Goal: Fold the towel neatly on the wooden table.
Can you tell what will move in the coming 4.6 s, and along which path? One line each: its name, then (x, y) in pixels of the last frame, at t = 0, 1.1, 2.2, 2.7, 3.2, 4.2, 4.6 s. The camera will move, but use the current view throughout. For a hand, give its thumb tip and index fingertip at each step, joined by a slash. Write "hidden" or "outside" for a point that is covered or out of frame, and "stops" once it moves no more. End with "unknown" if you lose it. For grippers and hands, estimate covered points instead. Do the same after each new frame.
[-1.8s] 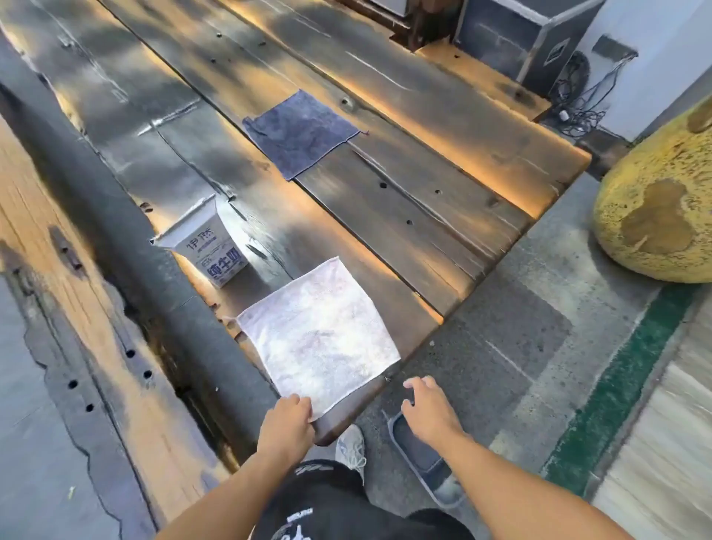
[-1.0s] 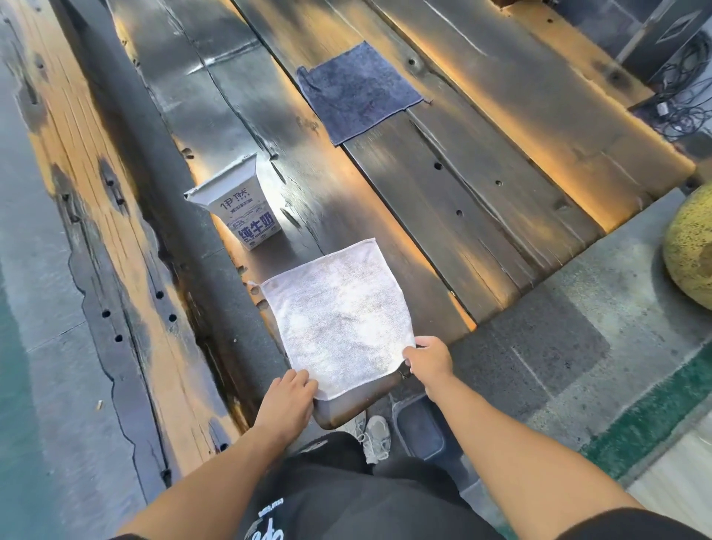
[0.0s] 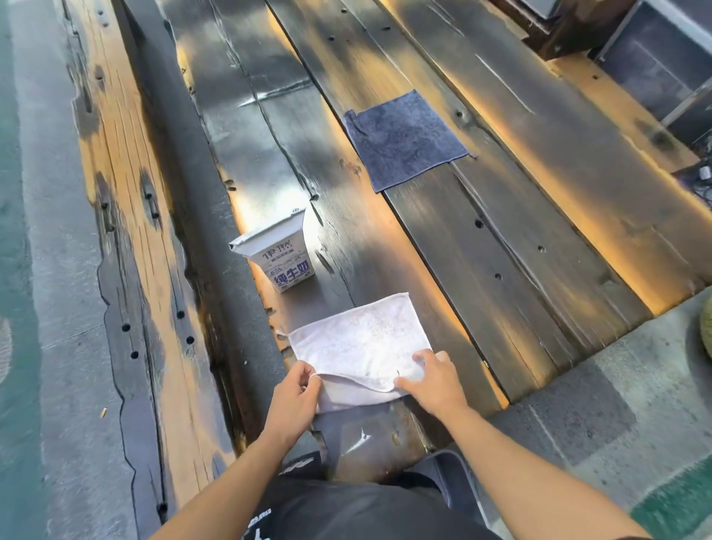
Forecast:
white towel: (362, 349) (360, 344) (363, 346) (360, 339) (358, 303) (394, 379) (381, 378)
left hand: (313, 378)/(315, 386) (296, 333)/(298, 338) (294, 339)/(297, 339) (294, 331)/(294, 335) (299, 345)/(298, 341) (383, 359)/(381, 353) (416, 326)/(432, 333)
right hand: (396, 381)/(413, 362) (403, 314)/(402, 303) (407, 304)/(403, 301) (405, 292)/(404, 297) (433, 279)/(430, 284) (447, 373)/(450, 368) (440, 378)/(434, 358)

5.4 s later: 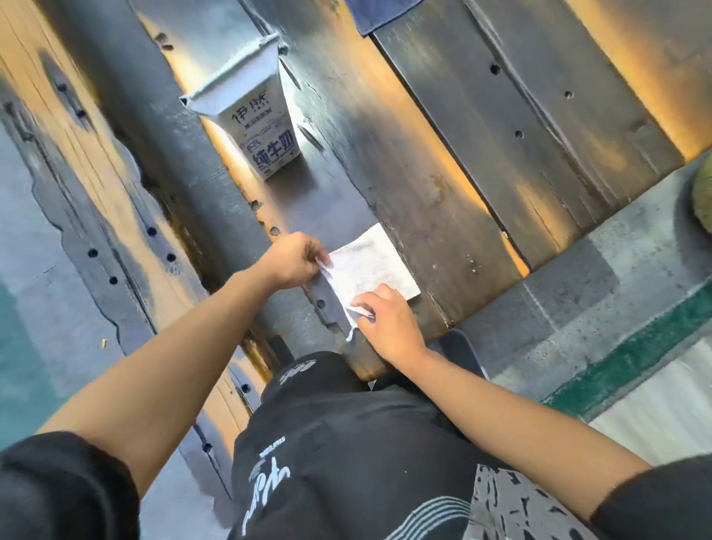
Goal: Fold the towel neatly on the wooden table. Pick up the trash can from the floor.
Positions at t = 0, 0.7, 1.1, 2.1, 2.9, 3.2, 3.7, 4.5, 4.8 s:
white towel: (369, 267) (368, 280) (417, 329) (579, 529) (507, 489) (518, 453) (508, 436) (514, 437) (510, 430)
gray plastic trash can: (458, 351) (458, 351) (458, 351) (458, 351) (458, 351) (458, 351) (458, 351) (445, 360) (458, 379)
left hand: (308, 268)/(326, 268) (336, 274)/(332, 274) (392, 309)/(389, 304) (551, 487)/(532, 497) (502, 480)/(516, 480) (511, 443)/(521, 456) (476, 410)/(470, 409) (489, 415)/(474, 418) (488, 404)/(486, 413)
right hand: (364, 318)/(355, 307) (393, 280)/(399, 277) (440, 343)/(438, 342) (597, 519)/(589, 522) (527, 494)/(521, 488) (516, 448)/(503, 443) (520, 436)/(514, 432) (531, 438)/(521, 435) (527, 430)/(516, 425)

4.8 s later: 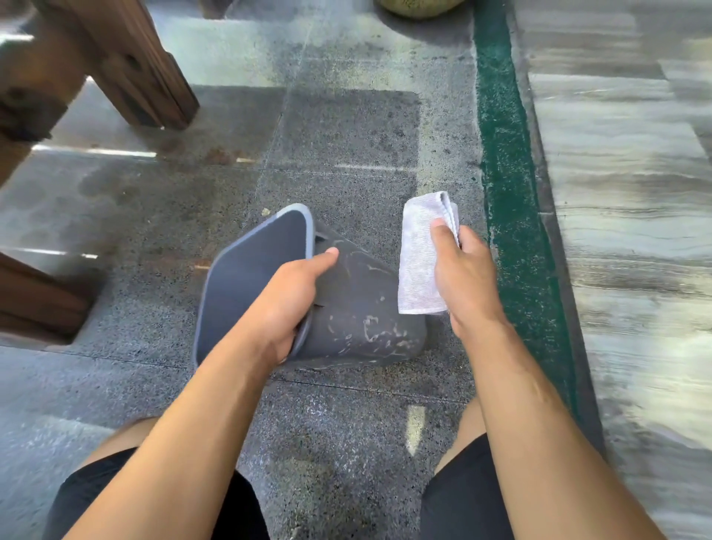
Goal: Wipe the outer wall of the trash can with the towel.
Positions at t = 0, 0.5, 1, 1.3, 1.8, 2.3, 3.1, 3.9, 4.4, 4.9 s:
white towel: (424, 254) (371, 267) (322, 237) (319, 241) (347, 253) (405, 259) (469, 277) (318, 252) (345, 264) (428, 284)
gray plastic trash can: (317, 298) (335, 319) (368, 315) (369, 315) (344, 319) (341, 314) (357, 327) (365, 355) (353, 349) (358, 346)
left hand: (339, 254)/(361, 275) (276, 233)/(337, 260) (291, 235)/(341, 246) (291, 236)/(333, 255) (275, 250)/(289, 271) (265, 242)/(281, 273) (284, 286)/(281, 276) (302, 238)/(343, 253) (304, 248)/(335, 274) (320, 273)/(324, 291)
right hand: (434, 214)/(423, 237) (371, 230)/(374, 254) (318, 242)/(333, 246) (320, 249)/(335, 252) (349, 256)/(363, 259) (406, 256)/(421, 259) (472, 258)/(484, 259) (314, 246)/(326, 257) (348, 257)/(358, 268) (434, 276)/(445, 273)

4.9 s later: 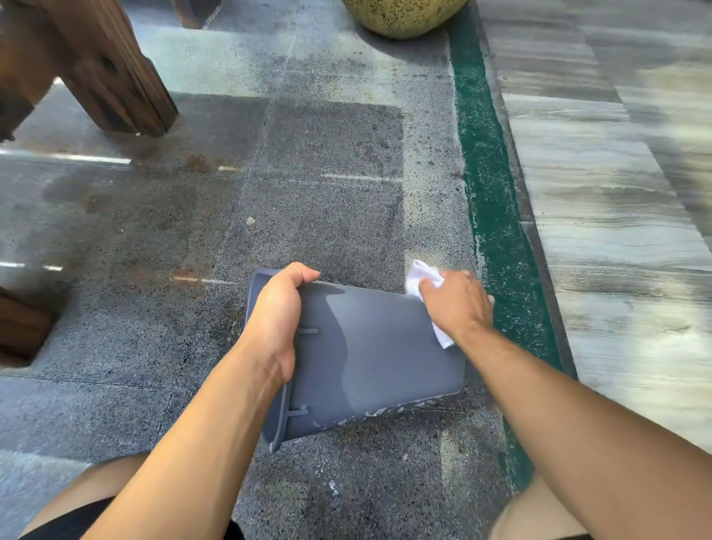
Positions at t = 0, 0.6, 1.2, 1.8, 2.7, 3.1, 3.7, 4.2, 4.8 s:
white towel: (425, 289) (442, 267) (316, 265) (307, 264) (376, 261) (413, 269) (461, 298) (396, 250) (333, 248)
gray plastic trash can: (358, 354) (343, 305) (348, 326) (349, 316) (330, 325) (337, 323) (343, 322) (349, 344) (343, 358)
left hand: (324, 277)/(330, 295) (341, 292)/(353, 296) (292, 253)/(336, 276) (299, 270)/(326, 280) (282, 300)/(286, 307) (281, 302)/(283, 306) (288, 309)/(292, 296) (303, 265)/(323, 277) (294, 249)/(342, 266)
right hand: (431, 281)/(440, 278) (447, 245)/(448, 257) (319, 251)/(329, 267) (303, 272)/(320, 279) (379, 266)/(390, 265) (415, 266)/(428, 265) (465, 285)/(478, 288) (390, 234)/(394, 240) (335, 242)/(330, 217)

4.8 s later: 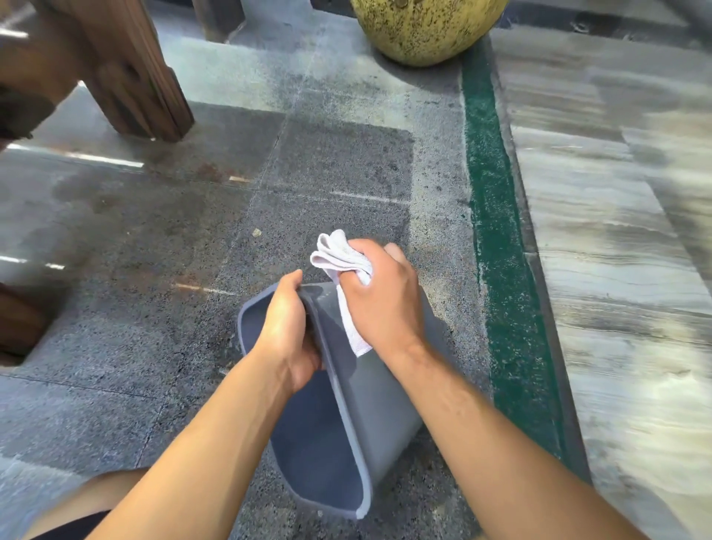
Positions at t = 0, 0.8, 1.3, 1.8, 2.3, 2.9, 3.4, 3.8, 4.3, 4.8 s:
white towel: (344, 273) (324, 268) (356, 273) (418, 282) (461, 291) (490, 299) (401, 277) (335, 262) (354, 296) (342, 280)
gray plastic trash can: (345, 384) (348, 376) (351, 368) (360, 357) (370, 352) (372, 324) (356, 325) (351, 331) (339, 338) (346, 336)
left hand: (304, 270)/(350, 289) (305, 253)/(350, 286) (338, 267)/(339, 314) (356, 296)/(348, 321) (353, 299)/(349, 317) (360, 299)/(353, 318) (338, 269)/(357, 277) (308, 257)/(352, 273) (303, 258)/(348, 270) (301, 259)/(353, 277)
right hand: (346, 267)/(343, 241) (322, 265)/(326, 275) (356, 274)/(361, 281) (425, 278)/(424, 283) (471, 285)/(471, 288) (501, 277)/(498, 287) (416, 246)/(400, 245) (327, 267)/(326, 279) (359, 275)/(366, 266) (342, 253)/(364, 265)

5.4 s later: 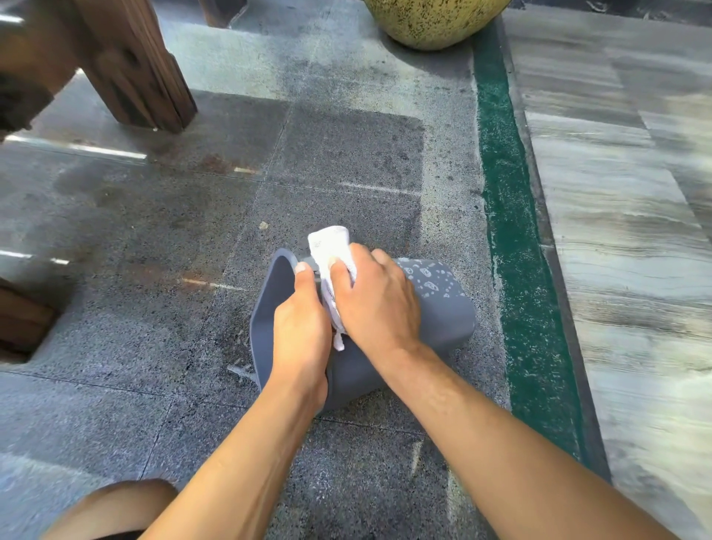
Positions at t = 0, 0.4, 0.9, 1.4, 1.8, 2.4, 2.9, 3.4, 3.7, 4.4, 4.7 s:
white towel: (332, 262) (364, 265) (428, 264) (471, 287) (471, 273) (439, 253) (356, 273) (313, 281) (318, 282) (373, 273) (401, 272)
gray plastic trash can: (356, 332) (349, 331) (359, 325) (367, 331) (378, 353) (359, 360) (349, 362) (348, 365) (345, 366) (342, 357) (343, 353)
left hand: (307, 263)/(347, 297) (311, 267)/(332, 302) (306, 273)/(322, 294) (311, 280)/(322, 281) (310, 268)/(343, 290) (338, 299)/(367, 304) (315, 265)/(365, 284) (284, 269)/(334, 289) (279, 269)/(335, 289) (311, 288)/(329, 296) (308, 285)/(321, 291)
right hand: (341, 259)/(350, 264) (375, 254)/(382, 263) (436, 251)/(441, 266) (475, 288)/(486, 293) (474, 257)/(482, 257) (452, 218)/(448, 231) (364, 251)/(363, 244) (310, 287)/(332, 291) (315, 290)/(335, 293) (377, 277)/(389, 282) (403, 277)/(412, 282)

